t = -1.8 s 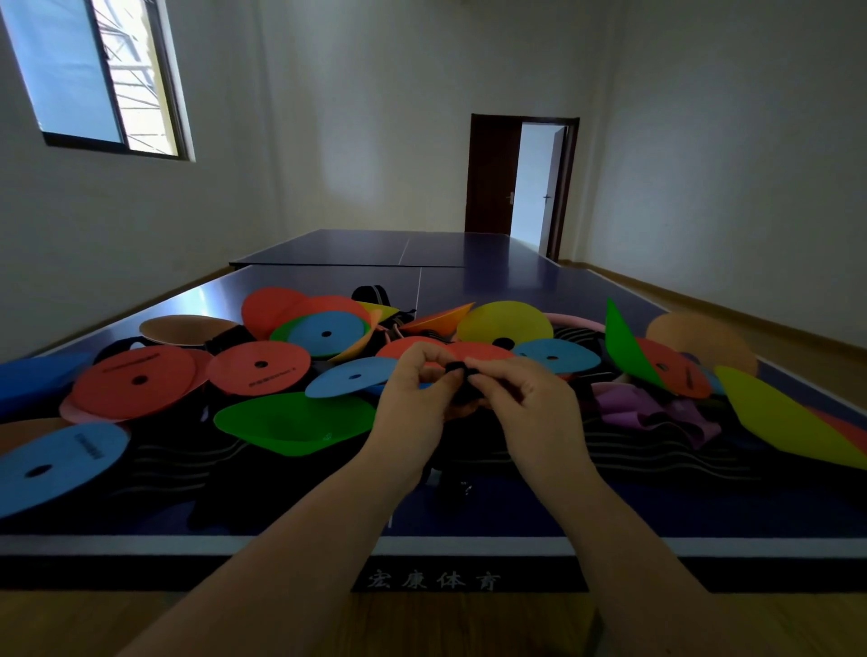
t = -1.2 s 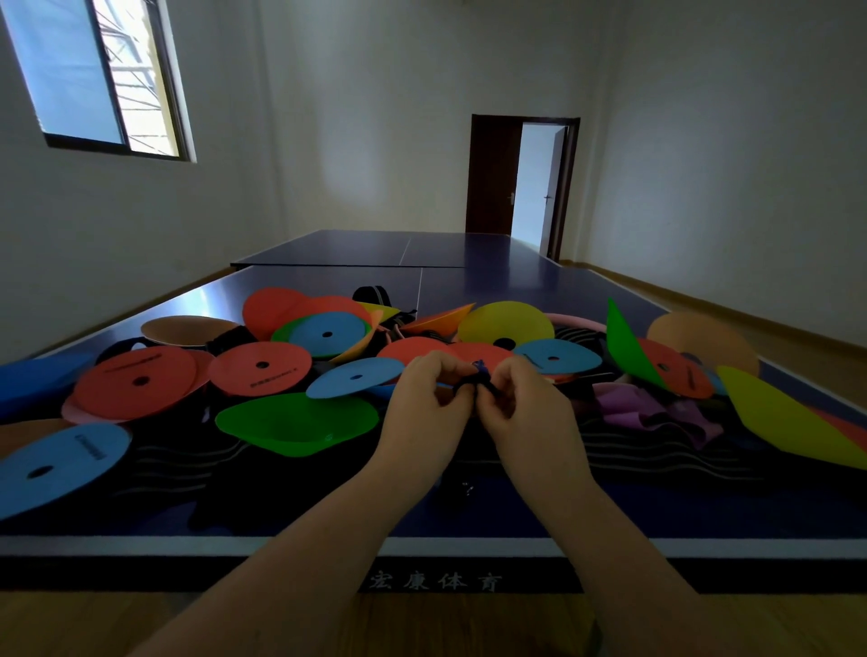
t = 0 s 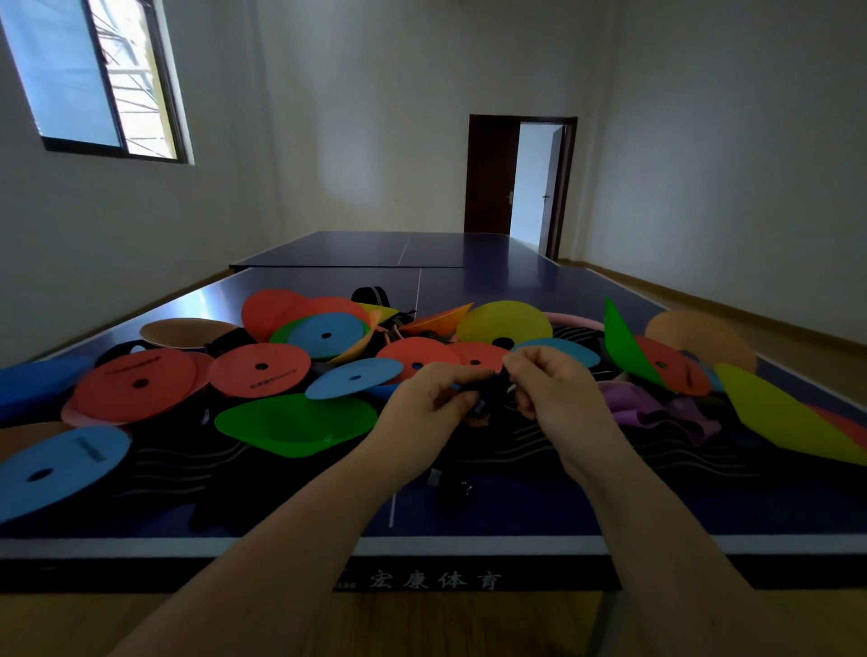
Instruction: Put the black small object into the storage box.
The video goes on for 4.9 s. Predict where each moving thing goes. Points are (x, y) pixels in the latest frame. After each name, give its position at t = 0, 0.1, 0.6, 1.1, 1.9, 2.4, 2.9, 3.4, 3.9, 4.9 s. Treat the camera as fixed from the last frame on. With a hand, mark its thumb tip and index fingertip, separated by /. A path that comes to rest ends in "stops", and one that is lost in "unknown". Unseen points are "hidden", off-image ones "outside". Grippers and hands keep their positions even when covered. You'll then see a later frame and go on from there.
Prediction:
small black object with cord: (489, 387) (488, 387) (498, 388) (499, 383) (481, 392) (478, 405) (464, 398) (454, 398) (404, 400) outside
small black clip-like object: (452, 485) (452, 485) (452, 485) (452, 485) (452, 485) (452, 485) (452, 485) (452, 485) (441, 460) outside
left hand: (468, 393)/(493, 367) (469, 396)/(492, 371) (498, 404)/(502, 376) (479, 367)/(506, 366) (477, 377)/(479, 389) (470, 403)/(465, 409) (490, 411)/(453, 406) (476, 406)/(448, 395) (420, 405)/(408, 390) outside
right hand: (506, 355)/(506, 375) (506, 352)/(504, 370) (510, 346)/(505, 354) (515, 351)/(496, 359) (498, 353)/(486, 365) (500, 355)/(483, 372) (467, 352)/(464, 372) (468, 359)/(467, 367) (427, 469)/(439, 451) outside

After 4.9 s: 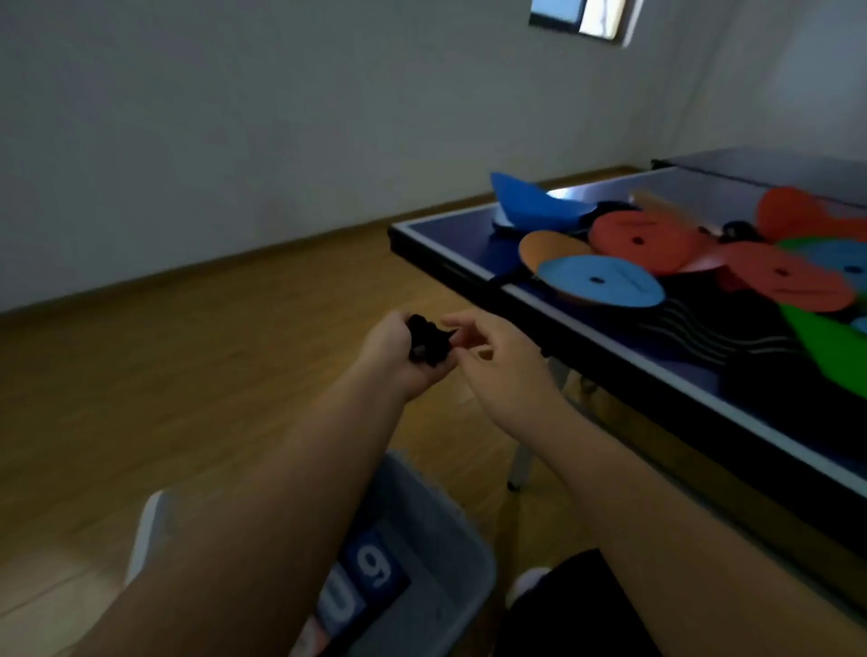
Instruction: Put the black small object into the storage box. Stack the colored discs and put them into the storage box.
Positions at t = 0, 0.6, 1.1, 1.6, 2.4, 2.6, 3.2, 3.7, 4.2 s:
small black object with cord: (424, 339) (366, 483) (372, 510) (377, 532) (382, 511) hidden hidden hidden hidden
small black clip-like object: (439, 347) (374, 499) hidden hidden hidden hidden hidden hidden hidden
left hand: (417, 314)/(437, 328) (355, 467)/(369, 473) unknown
right hand: (456, 348)/(435, 317) (392, 465)/(388, 460) (389, 506)/(386, 502) (398, 516)/(393, 513) (403, 481)/(396, 478) (408, 440)/(400, 436) (679, 356)/(657, 344) outside outside

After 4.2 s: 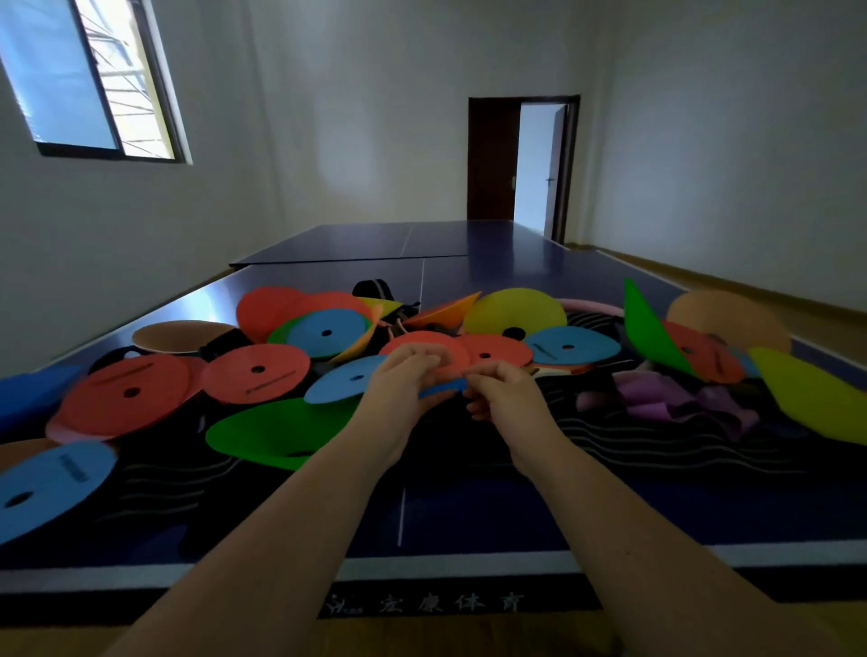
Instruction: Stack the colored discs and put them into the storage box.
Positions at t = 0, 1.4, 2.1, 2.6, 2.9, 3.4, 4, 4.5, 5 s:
red flat disc: (424, 347) (415, 355) (421, 331) (270, 354) (247, 351) hidden hidden hidden hidden
blue flat disc: (344, 381) (344, 381) (344, 381) (348, 379) (349, 311) (179, 368) outside outside outside
blue flat disc: (34, 492) (34, 492) (34, 492) (34, 492) (34, 492) (34, 492) (38, 503) (79, 412) (39, 405)
left hand: (434, 360)/(447, 356) (425, 389)/(394, 356) (381, 315)/(412, 317) (245, 344)/(244, 341) (216, 342)/(221, 339) (94, 349)/(150, 341) outside outside outside
right hand: (472, 375)/(463, 378) (440, 362)/(447, 362) (448, 303)/(448, 290) (369, 403)/(353, 385) (373, 299)/(369, 301) (224, 330)/(235, 314) (26, 578)/(14, 506) (105, 388)/(89, 412) (96, 382)/(57, 379)

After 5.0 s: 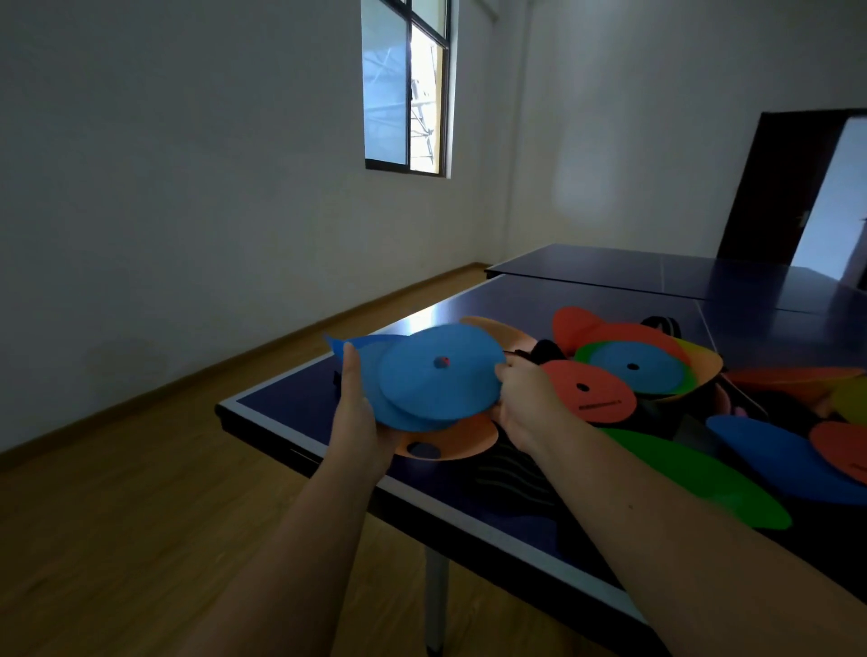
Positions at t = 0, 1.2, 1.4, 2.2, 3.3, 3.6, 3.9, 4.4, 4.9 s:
blue flat disc: (442, 370) (425, 381) (422, 382) hidden hidden hidden hidden hidden hidden
red flat disc: hidden hidden (467, 371) (527, 342) (590, 375) hidden hidden hidden hidden
red flat disc: (587, 390) (587, 390) (587, 390) (587, 390) (602, 334) (587, 350) (585, 333) (579, 344) (587, 346)
blue flat disc: (637, 367) (637, 367) (637, 367) (637, 367) (637, 367) (637, 367) (624, 364) (626, 363) (654, 327)

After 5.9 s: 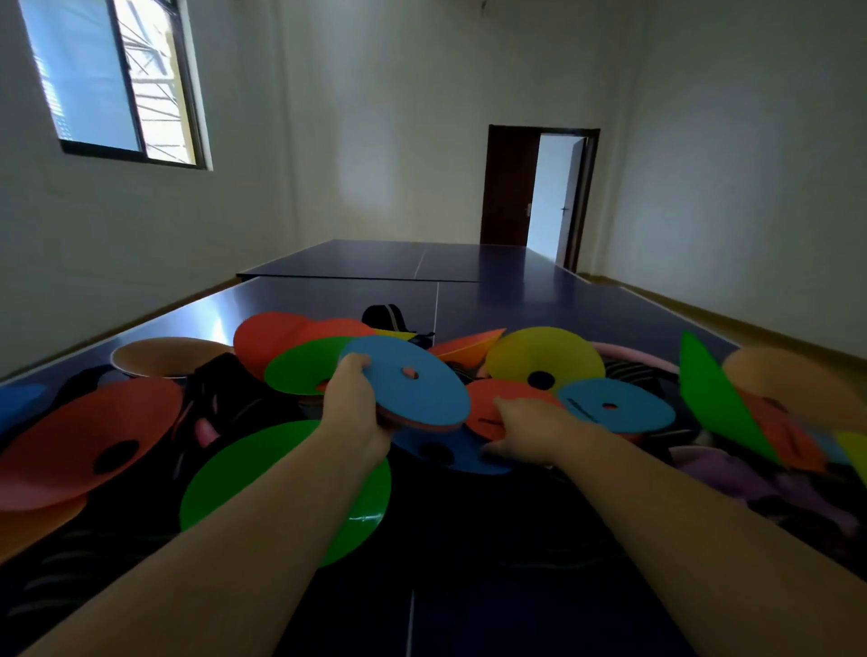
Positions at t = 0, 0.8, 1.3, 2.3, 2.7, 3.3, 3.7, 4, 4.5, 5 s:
red flat disc: (507, 406) (497, 379) (540, 395) hidden hidden hidden hidden hidden hidden hidden
blue flat disc: (614, 405) (614, 405) (596, 404) (564, 396) (617, 410) (600, 415) (628, 398) (637, 438) hidden hidden
red flat disc: (783, 433) (783, 433) (783, 433) (783, 433) (767, 417) (752, 395) (751, 333) (710, 396) outside outside
left hand: (378, 356)/(382, 354) (482, 350)/(511, 366) (528, 370)/(518, 366) (606, 377)/(611, 370) (684, 389)/(681, 375) (653, 391)/(647, 375) (682, 340)/(679, 358) (675, 353)/(705, 381) (850, 374)/(832, 365) outside
right hand: (480, 453)/(501, 427) (524, 420)/(491, 383) (637, 463)/(616, 400) (713, 446)/(658, 388) (793, 436)/(778, 418) (790, 436)/(766, 428) (804, 392)/(779, 346) (812, 469)/(749, 418) outside outside

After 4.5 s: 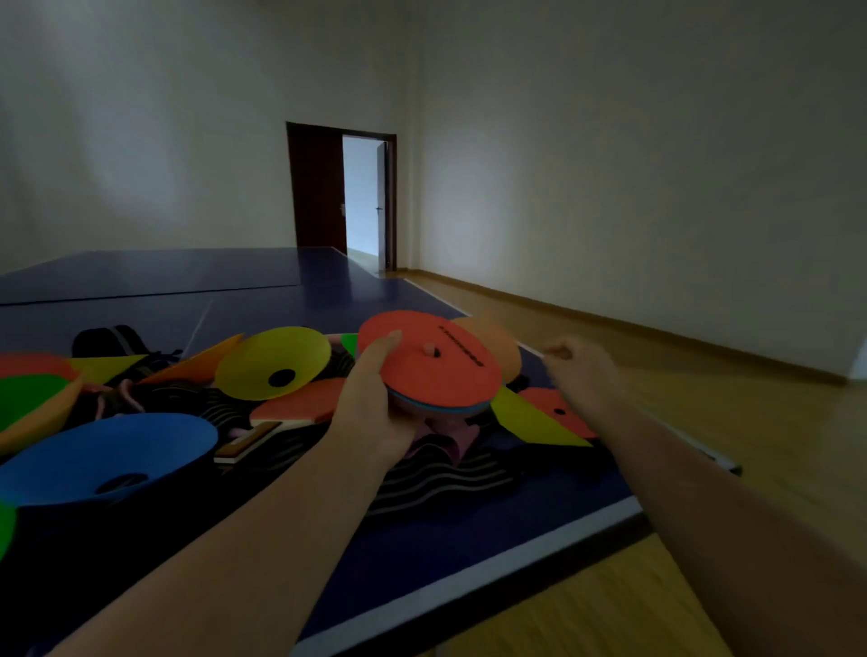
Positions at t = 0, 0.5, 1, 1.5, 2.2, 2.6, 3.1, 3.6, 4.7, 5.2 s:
red flat disc: (429, 356) (474, 370) (477, 382) (459, 402) hidden hidden hidden hidden hidden hidden
red flat disc: (559, 412) (563, 412) (557, 366) (448, 360) (416, 376) (392, 380) (386, 396) hidden hidden hidden
blue flat disc: hidden hidden hidden hidden (454, 365) (440, 361) (378, 357) (280, 382) hidden hidden
left hand: (407, 334)/(410, 329) (448, 347)/(455, 342) (444, 353)/(463, 354) (420, 341)/(448, 350) (415, 365)/(420, 359) (393, 369)/(393, 362) (346, 341)/(385, 353) (256, 372)/(278, 357) unknown
right hand: (556, 360)/(539, 356) (571, 442)/(565, 419) (582, 363)/(575, 372) (488, 400)/(478, 378) (464, 372)/(465, 356) (439, 364)/(445, 362) (421, 381)/(402, 356) (332, 371)/(320, 345) unknown

